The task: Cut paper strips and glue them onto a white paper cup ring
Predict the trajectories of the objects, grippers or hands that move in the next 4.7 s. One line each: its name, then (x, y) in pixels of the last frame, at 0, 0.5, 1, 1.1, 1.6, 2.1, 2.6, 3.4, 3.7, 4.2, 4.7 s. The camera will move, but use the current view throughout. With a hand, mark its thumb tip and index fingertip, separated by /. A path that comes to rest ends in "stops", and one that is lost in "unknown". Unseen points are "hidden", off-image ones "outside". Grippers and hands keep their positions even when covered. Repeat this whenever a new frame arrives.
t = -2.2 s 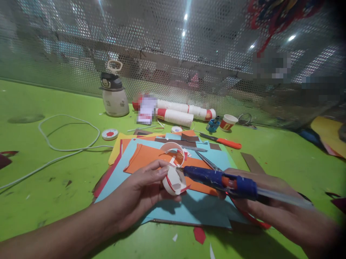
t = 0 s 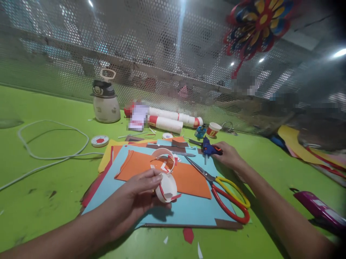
white paper cup ring with base and red trim: (167, 188) (168, 188) (171, 199) (171, 200) (171, 199) stops
blue hot glue gun: (209, 149) (212, 156) stops
left hand: (163, 176)/(171, 176) (163, 177)/(172, 178) (173, 194)/(179, 188) (174, 196)/(179, 188) (171, 193)/(176, 189) (171, 192)/(174, 184) (171, 193)/(175, 184) (170, 192)/(175, 183) (170, 191)/(174, 181) (169, 192)/(174, 183) (170, 192)/(174, 185)
right hand: (211, 150)/(210, 146) (203, 159)/(201, 160) (173, 204)/(180, 208) (173, 203)/(178, 207) (177, 196)/(174, 205) (176, 195)/(173, 203) (177, 196)/(173, 204) (177, 197)/(174, 206) (177, 197)/(173, 203) (177, 198)/(173, 202) (177, 200)/(174, 206)

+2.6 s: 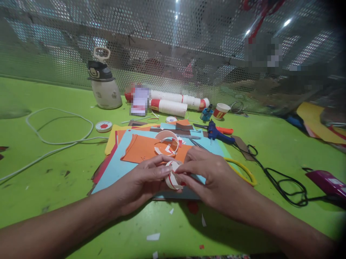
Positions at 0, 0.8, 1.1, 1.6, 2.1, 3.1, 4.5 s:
small red and white paper strip: hidden hidden hidden hidden hidden (197, 156) (181, 166)
left hand: (173, 171)/(177, 163) (172, 171)/(177, 163) (172, 170)/(177, 161) (171, 170)/(177, 163) (172, 170)/(177, 165) (171, 165)/(177, 163) (167, 162)/(175, 160)
right hand: (180, 174)/(176, 182) (179, 175)/(177, 183) (180, 175)/(176, 180) (180, 176)/(176, 180) (180, 178)/(178, 183) (197, 156)/(200, 157) (195, 162)/(184, 160)

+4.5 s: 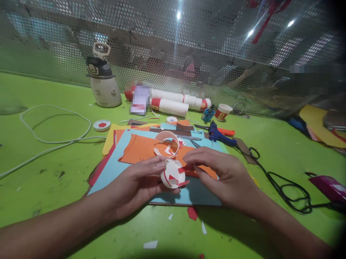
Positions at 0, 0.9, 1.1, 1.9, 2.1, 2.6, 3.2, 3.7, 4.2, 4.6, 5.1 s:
white paper cup ring with base and red trim: (173, 174) (174, 176) (175, 178) (175, 181) stops
left hand: (166, 165)/(176, 163) (172, 168)/(179, 164) (171, 169)/(177, 166) (174, 174)/(179, 171) (174, 174)/(178, 173) (174, 174)/(178, 172) (174, 172)/(177, 173) (173, 173)/(177, 173) (173, 174)/(177, 175) (174, 176)/(177, 177) (172, 173)/(178, 176)
right hand: (197, 166)/(185, 163) (188, 167)/(189, 174) (191, 166)/(190, 174) (190, 168)/(189, 177) (190, 169)/(190, 178) (190, 169)/(190, 177) (189, 169)/(189, 178) (189, 169)/(189, 177) (186, 171)/(186, 174) (185, 172)/(185, 179) (185, 172)/(184, 178)

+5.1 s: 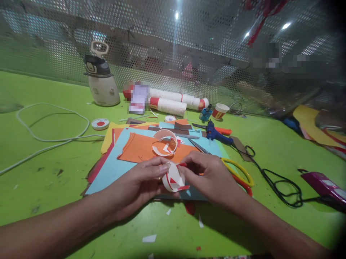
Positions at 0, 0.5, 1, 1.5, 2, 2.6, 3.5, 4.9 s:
white paper cup ring with base and red trim: (173, 178) (172, 174) (168, 170) (167, 170) (170, 167) (174, 170) (175, 171) (173, 169)
small red and white paper strip: (181, 165) (183, 164) (181, 165) (182, 168) (183, 167) (191, 168) (191, 168) (187, 164)
left hand: (170, 169)/(176, 171) (166, 161)/(178, 157) (164, 153)/(174, 157) (162, 153)/(174, 156) (164, 151)/(179, 164) (170, 183)/(184, 155) (172, 182)/(185, 156) (173, 182)/(176, 157)
right hand: (183, 168)/(181, 175) (198, 157)/(196, 164) (190, 165)/(185, 157) (177, 178)/(173, 158) (179, 172)/(175, 154) (187, 175)/(177, 155) (188, 178)/(180, 154) (218, 129)/(218, 132)

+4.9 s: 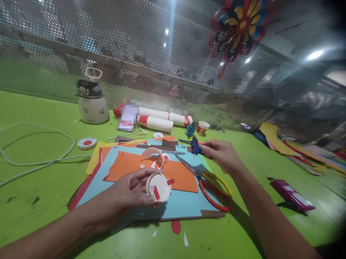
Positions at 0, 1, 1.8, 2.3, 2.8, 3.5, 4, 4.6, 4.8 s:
white paper cup ring with base and red trim: (158, 187) (160, 184) (154, 180) (154, 178) (154, 177) (154, 180) stops
blue hot glue gun: (197, 148) (197, 146) (197, 148) (214, 136) (202, 177) (197, 177) stops
left hand: (158, 199)/(162, 174) (159, 194)/(163, 173) (151, 183)/(161, 169) (151, 181)/(161, 169) (150, 179)/(159, 169) (152, 183)/(159, 172) stops
right hand: (199, 146)/(200, 148) (199, 148)/(199, 146) (200, 151)/(201, 147) (211, 147)/(206, 147) (210, 192)/(196, 174) (208, 193)/(196, 173) unknown

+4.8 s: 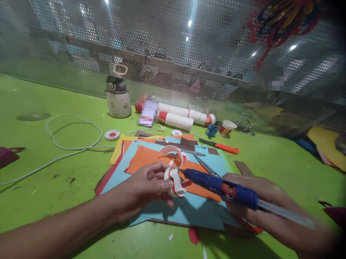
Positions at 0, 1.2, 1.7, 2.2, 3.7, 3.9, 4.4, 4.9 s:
white paper cup ring with base and red trim: (175, 182) (175, 181) (175, 182) (175, 183) (179, 193) (176, 191) (176, 187) (174, 183)
blue hot glue gun: (222, 187) hidden (222, 189) hidden (230, 156) stops
small red and white paper strip: (187, 184) (187, 183) (187, 184) (187, 185) (195, 191) hidden hidden hidden
left hand: (173, 185)/(179, 175) (174, 184)/(180, 173) (173, 184)/(180, 172) (174, 183)/(180, 175) (181, 210)/(181, 178) (182, 211)/(182, 180) (182, 206)/(179, 178) (180, 200)/(174, 174)

